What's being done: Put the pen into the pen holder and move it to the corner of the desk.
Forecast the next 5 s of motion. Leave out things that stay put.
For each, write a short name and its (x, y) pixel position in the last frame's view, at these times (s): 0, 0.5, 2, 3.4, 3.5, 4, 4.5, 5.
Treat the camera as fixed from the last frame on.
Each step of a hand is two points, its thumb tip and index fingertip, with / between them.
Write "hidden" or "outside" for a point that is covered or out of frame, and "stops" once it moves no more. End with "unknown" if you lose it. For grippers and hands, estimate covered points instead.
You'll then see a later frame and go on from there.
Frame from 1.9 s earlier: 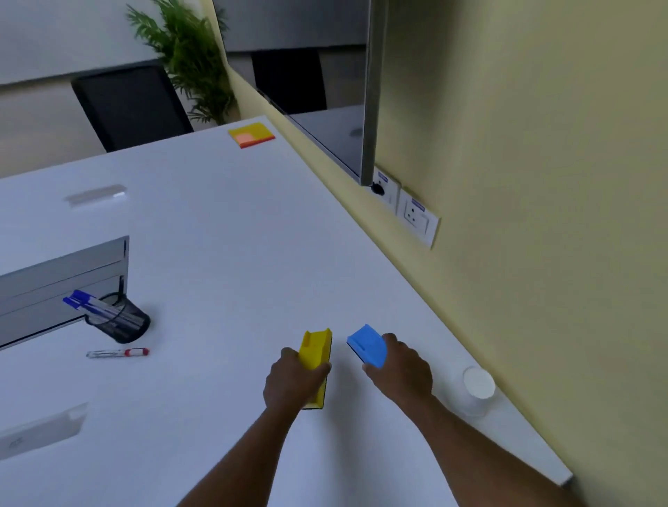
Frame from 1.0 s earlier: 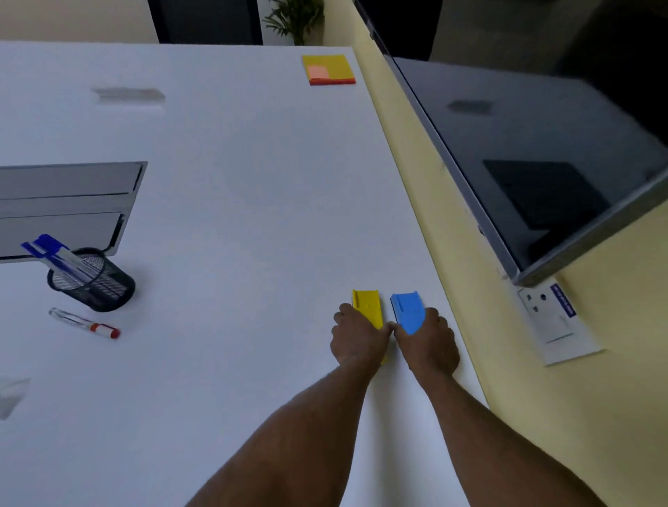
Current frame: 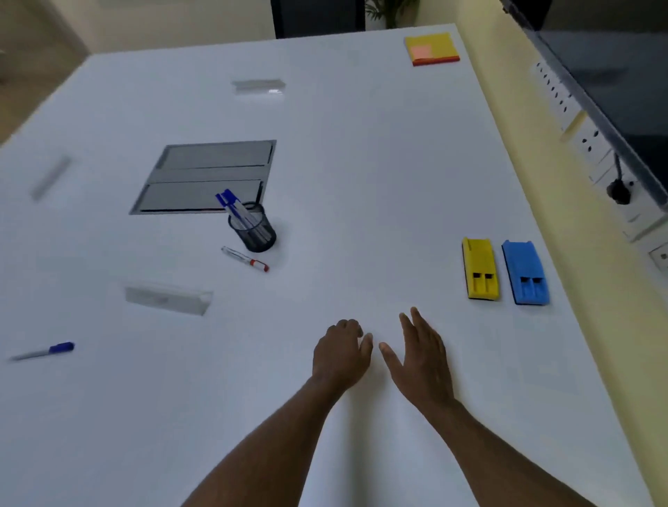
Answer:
red-capped white marker: (245, 259) (245, 259) (251, 215) (227, 215) (227, 215) (227, 215) (227, 215) (235, 214)
blue-capped pen: (44, 351) (44, 351) (164, 338) (252, 267) (253, 235) (245, 202) (241, 209) (247, 209)
left hand: (370, 333)/(360, 332) (191, 368)/(182, 357) (158, 354)/(167, 340) (241, 300)/(240, 293) (259, 330)/(247, 303) (269, 357)/(247, 312) stops
right hand: (384, 345)/(404, 316) (282, 373)/(294, 342) (261, 217)/(261, 206) (251, 271)/(256, 244) (253, 236)/(261, 200) (244, 200)/(240, 179) (232, 228)/(258, 192) (236, 231)/(266, 203)

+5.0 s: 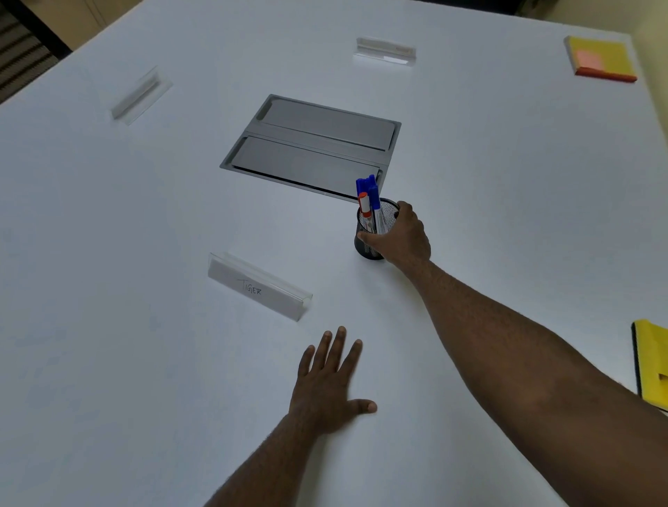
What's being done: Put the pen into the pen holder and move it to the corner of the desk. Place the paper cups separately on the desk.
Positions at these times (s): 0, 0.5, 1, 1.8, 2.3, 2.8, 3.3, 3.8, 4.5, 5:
red-capped white marker: (366, 212) (434, 245) (647, 421) outside outside stops
blue-capped pen: (377, 207) (448, 239) (665, 416) outside outside outside outside outside outside hidden
black mesh pen holder: (375, 230) (447, 261) (653, 438) outside outside stops
white paper cup: hidden hidden hidden hidden hidden hidden hidden outside (400, 506) (340, 461)
white paper cup: hidden hidden hidden hidden hidden hidden hidden outside outside (335, 468)
left hand: (376, 405)/(357, 340) (377, 405)/(355, 338) (409, 438)/(402, 381) outside/(449, 436) outside/(442, 452) outside/(439, 501) outside/(441, 505) outside outside/(370, 461) outside/(321, 432)
right hand: (360, 232)/(400, 205) (427, 273)/(474, 245) (627, 436)/outside outside outside outside outside outside outside (362, 479)/(360, 472)

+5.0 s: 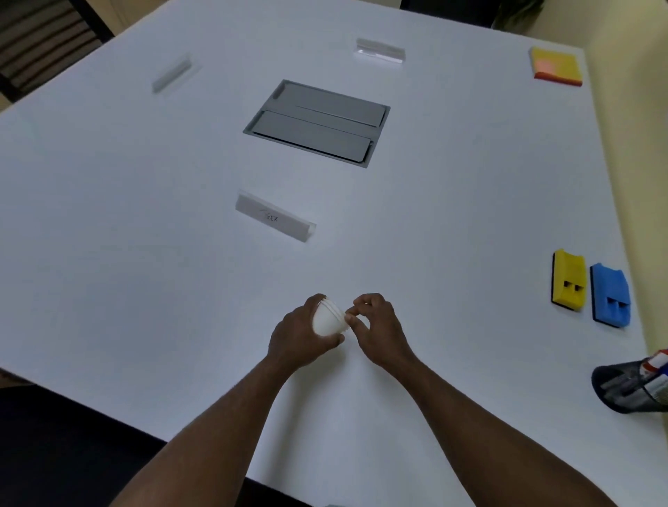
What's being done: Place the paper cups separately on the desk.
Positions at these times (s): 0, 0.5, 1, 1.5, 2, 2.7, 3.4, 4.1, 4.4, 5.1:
white paper cup: (335, 309) (352, 245) (359, 237) stops
white paper cup: (332, 313) (289, 299) (281, 298) (269, 301) (174, 406) hidden hidden outside outside outside
white paper cup: (327, 320) (275, 300) (261, 298) (251, 316) (163, 473) hidden hidden outside outside outside
left hand: (344, 337)/(323, 295) (301, 317)/(276, 284) (295, 315)/(270, 285) (291, 314)/(259, 288) (226, 375)/(175, 337) unknown
right hand: (350, 317)/(348, 316) (363, 240)/(367, 245) (363, 239)/(365, 241) (323, 284)/(320, 284) (225, 349)/(219, 348) unknown

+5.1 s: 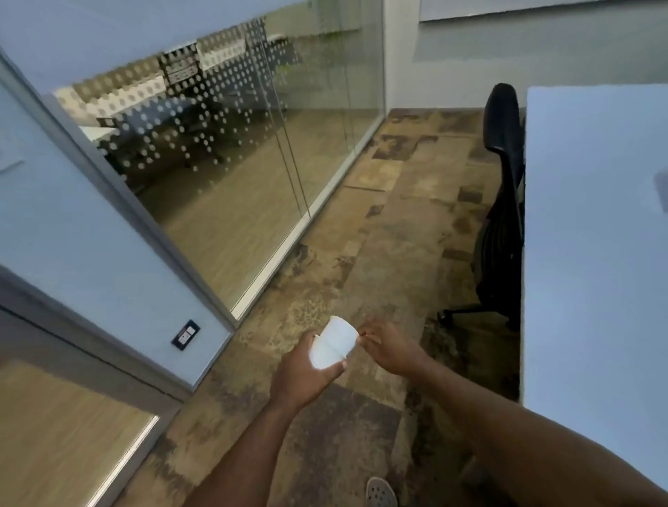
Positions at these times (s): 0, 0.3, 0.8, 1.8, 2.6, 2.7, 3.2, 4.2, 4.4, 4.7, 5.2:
white paper cup: (339, 335) (391, 267) (522, 244) outside stops
white paper cup: (326, 354) (375, 274) (499, 235) (609, 227) (644, 160) (657, 112) outside (416, 62) (421, 71) (438, 74) (483, 49)
left hand: (350, 357)/(324, 332) (393, 283)/(376, 263) (512, 246)/(514, 228) (623, 231)/(609, 231) (665, 159)/(644, 159) outside/(660, 115) outside (421, 66)/(414, 64) (426, 74)/(419, 74) (442, 76)/(437, 75) (484, 52)/(483, 52)
right hand: (360, 333)/(357, 332) (408, 268)/(410, 268) (546, 246)/(549, 247) outside outside outside outside (424, 57)/(424, 59) (429, 68)/(430, 69) (445, 72)/(446, 74) (489, 45)/(492, 47)

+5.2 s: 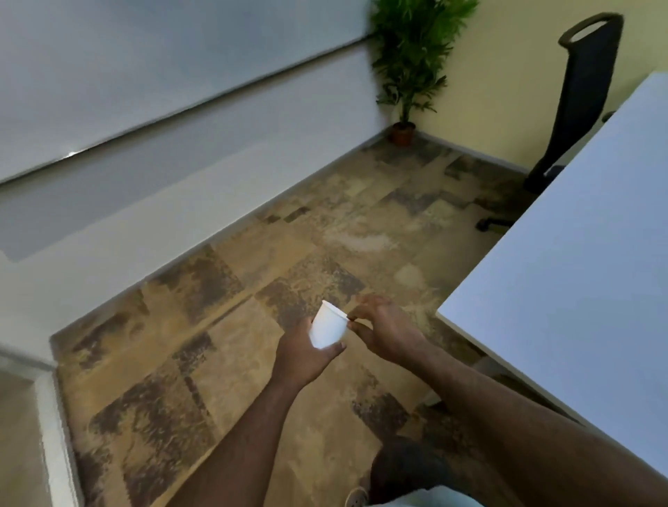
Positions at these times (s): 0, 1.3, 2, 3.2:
white paper cup: (329, 325) (439, 130) (601, 147) outside
left hand: (346, 337)/(320, 319) (437, 138)/(443, 130) (589, 156)/(601, 152) (620, 188)/outside
right hand: (350, 318)/(349, 311) (445, 134)/(449, 136) (614, 146)/(615, 150) outside

